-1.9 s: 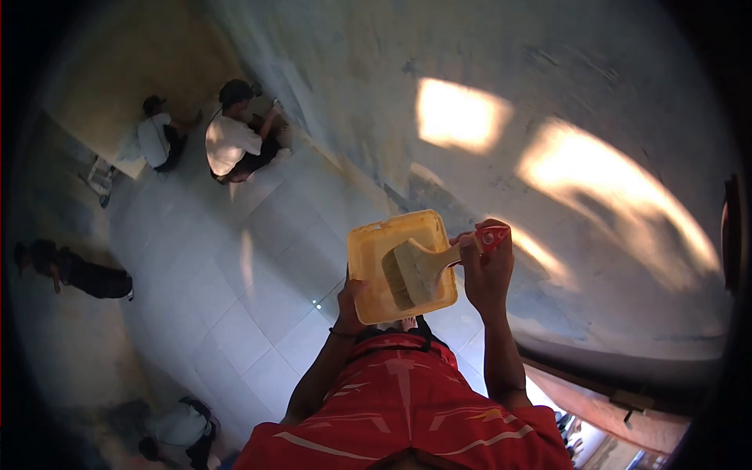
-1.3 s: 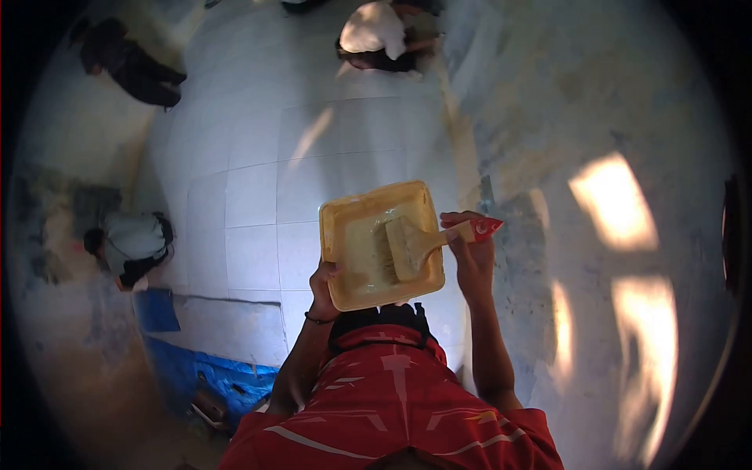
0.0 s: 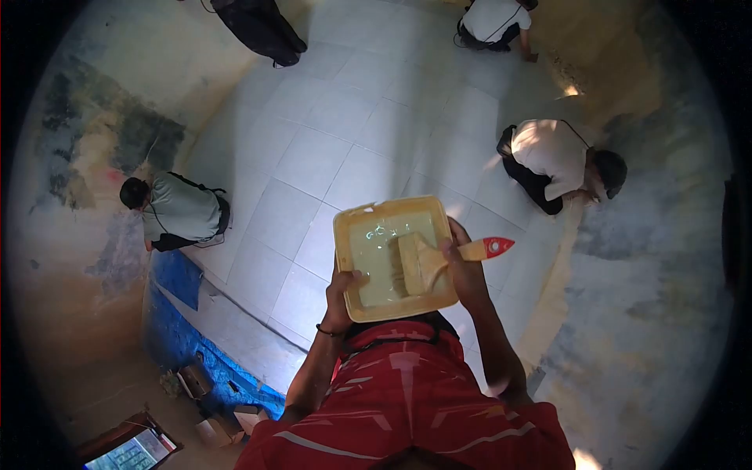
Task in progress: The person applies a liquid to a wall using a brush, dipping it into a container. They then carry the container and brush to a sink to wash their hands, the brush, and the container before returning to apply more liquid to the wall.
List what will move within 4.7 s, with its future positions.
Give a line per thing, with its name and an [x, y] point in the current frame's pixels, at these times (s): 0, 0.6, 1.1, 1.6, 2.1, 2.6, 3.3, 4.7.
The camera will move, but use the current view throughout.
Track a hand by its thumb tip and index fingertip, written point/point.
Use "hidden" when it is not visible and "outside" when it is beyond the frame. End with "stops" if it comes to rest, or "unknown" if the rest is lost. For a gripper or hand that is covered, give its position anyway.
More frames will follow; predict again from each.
yellow square plastic container: [396, 258] [412, 87] [410, 16] outside outside outside outside outside
wide paintbrush with red-tipped handle: [438, 258] [445, 88] [434, 15] outside outside outside outside outside
left hand: [351, 270]/[359, 255] [383, 52]/[382, 51] outside outside outside outside outside outside
right hand: [446, 238]/[442, 217] [445, 34]/[446, 34] outside outside outside outside outside outside

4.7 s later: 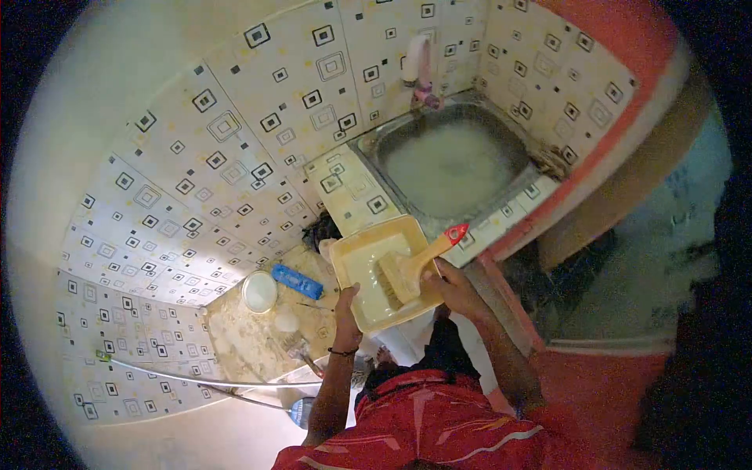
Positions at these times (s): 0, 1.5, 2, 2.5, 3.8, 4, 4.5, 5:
yellow square plastic container: [387, 274] [391, 235] stops
wide paintbrush with red-tipped handle: [415, 266] [417, 206] stops
left hand: [360, 293]/[362, 285] [421, 199]/[377, 193] [443, 131]/[436, 127] [392, 138]/[394, 129] [417, 136]/[398, 133] [426, 134]/[410, 130] [484, 191]/[472, 184] [468, 200]/[454, 194]
right hand: [426, 272]/[420, 272] [441, 104]/[445, 93] [434, 115]/[428, 99] [406, 139]/[406, 114] [397, 123]/[397, 131] [398, 108]/[398, 112] [389, 160]/[401, 176] [378, 220]/[376, 217]

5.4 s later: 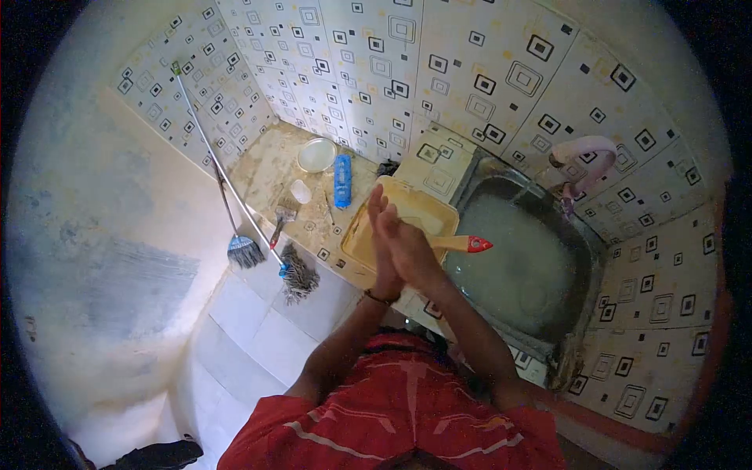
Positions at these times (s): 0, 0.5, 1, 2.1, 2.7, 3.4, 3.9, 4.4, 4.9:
yellow square plastic container: [399, 230] [399, 230] [399, 230] [399, 230] [399, 230] [399, 230] [399, 230] [399, 234] [335, 260]
wide paintbrush with red-tipped handle: [439, 243] [439, 243] [439, 243] [439, 243] [439, 243] [439, 243] [439, 243] [419, 243] [354, 261]
left hand: [381, 216]/[380, 189] [408, 217]/[419, 206] [404, 203]/[394, 183] [397, 226]/[393, 210] [401, 227]/[396, 214] [398, 228]/[394, 214] [352, 209]/[349, 195] [359, 226]/[362, 213] [282, 250]/[294, 238]
right hand: [380, 218]/[376, 217] [417, 201]/[391, 193] [418, 214]/[425, 197] [556, 200]/[570, 207] [568, 205]/[568, 217] [570, 204]/[567, 217] [470, 263]/[467, 262] [430, 266]/[430, 250] [380, 278]/[375, 262]

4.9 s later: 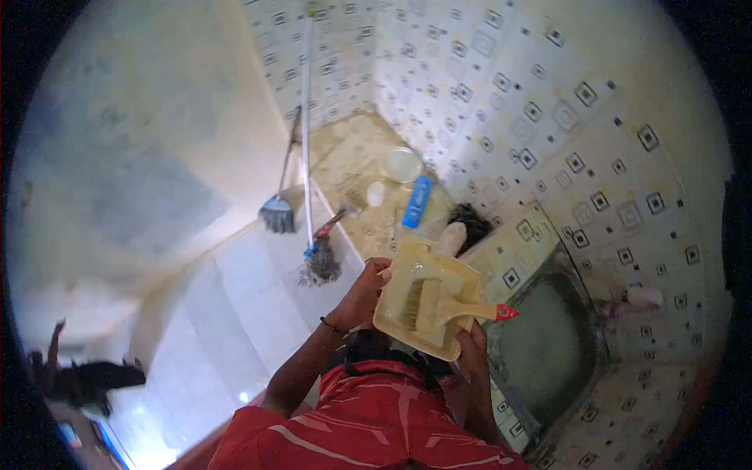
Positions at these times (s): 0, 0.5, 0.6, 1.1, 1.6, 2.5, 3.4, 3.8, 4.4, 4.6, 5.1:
yellow square plastic container: [428, 300] [339, 351] [328, 356] [239, 361] [180, 352] [159, 262] [132, 225] [131, 219] [138, 213] stops
wide paintbrush with red-tipped handle: [448, 309] [362, 339] [348, 344] [250, 346] [160, 344] [151, 247] [119, 210] [106, 192] [122, 196] [121, 193] [120, 203]
left hand: [389, 274]/[395, 261] [295, 356]/[311, 342] [285, 366]/[300, 351] [214, 377]/[223, 360] [166, 372]/[168, 355] [144, 285]/[149, 277] [117, 237]/[124, 229] [117, 232]/[124, 225] [123, 227]/[131, 220] stops
right hand: [458, 330]/[456, 313] [385, 349]/[373, 335] [370, 354]/[361, 341] [253, 360]/[256, 343] [151, 320]/[152, 305] [146, 235]/[155, 230] [112, 215]/[118, 210] [101, 196]/[104, 190] [120, 198]/[124, 194] [118, 196]/[122, 192] [119, 202]/[123, 198]

